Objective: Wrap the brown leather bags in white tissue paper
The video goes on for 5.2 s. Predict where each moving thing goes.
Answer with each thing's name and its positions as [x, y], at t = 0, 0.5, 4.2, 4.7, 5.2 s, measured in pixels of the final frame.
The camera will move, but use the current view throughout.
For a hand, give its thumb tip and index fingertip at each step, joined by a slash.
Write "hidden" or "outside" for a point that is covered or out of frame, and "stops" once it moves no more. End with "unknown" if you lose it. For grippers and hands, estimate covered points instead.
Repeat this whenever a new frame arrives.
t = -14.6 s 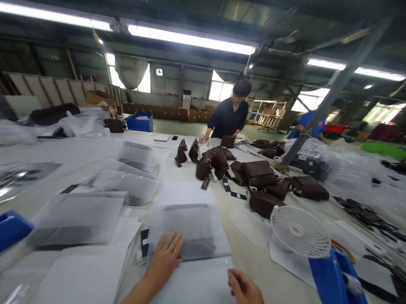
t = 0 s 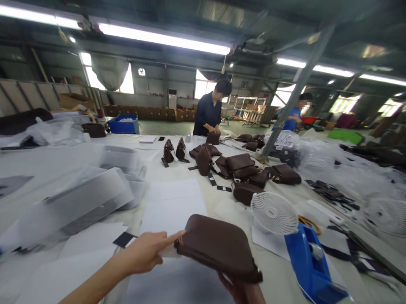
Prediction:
brown leather bag with tag: [219, 247] [198, 267] [181, 227] stops
left hand: [158, 263]/[181, 234] [149, 284]/[165, 253] unknown
right hand: [239, 261]/[236, 255] [220, 266]/[230, 256] unknown

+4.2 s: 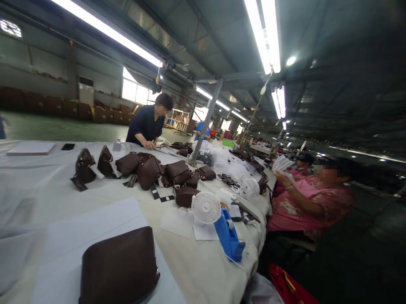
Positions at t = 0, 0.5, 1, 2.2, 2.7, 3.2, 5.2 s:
brown leather bag with tag: [119, 269] [119, 269] [119, 269] [119, 269] [119, 269] [123, 276] hidden

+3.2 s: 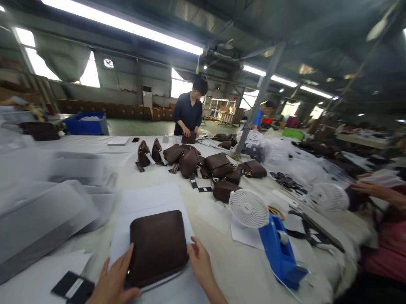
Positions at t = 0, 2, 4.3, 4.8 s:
right hand: [188, 245]/[189, 238] [213, 204]/[213, 203] [160, 197]/[160, 191] [164, 188]/[158, 189]

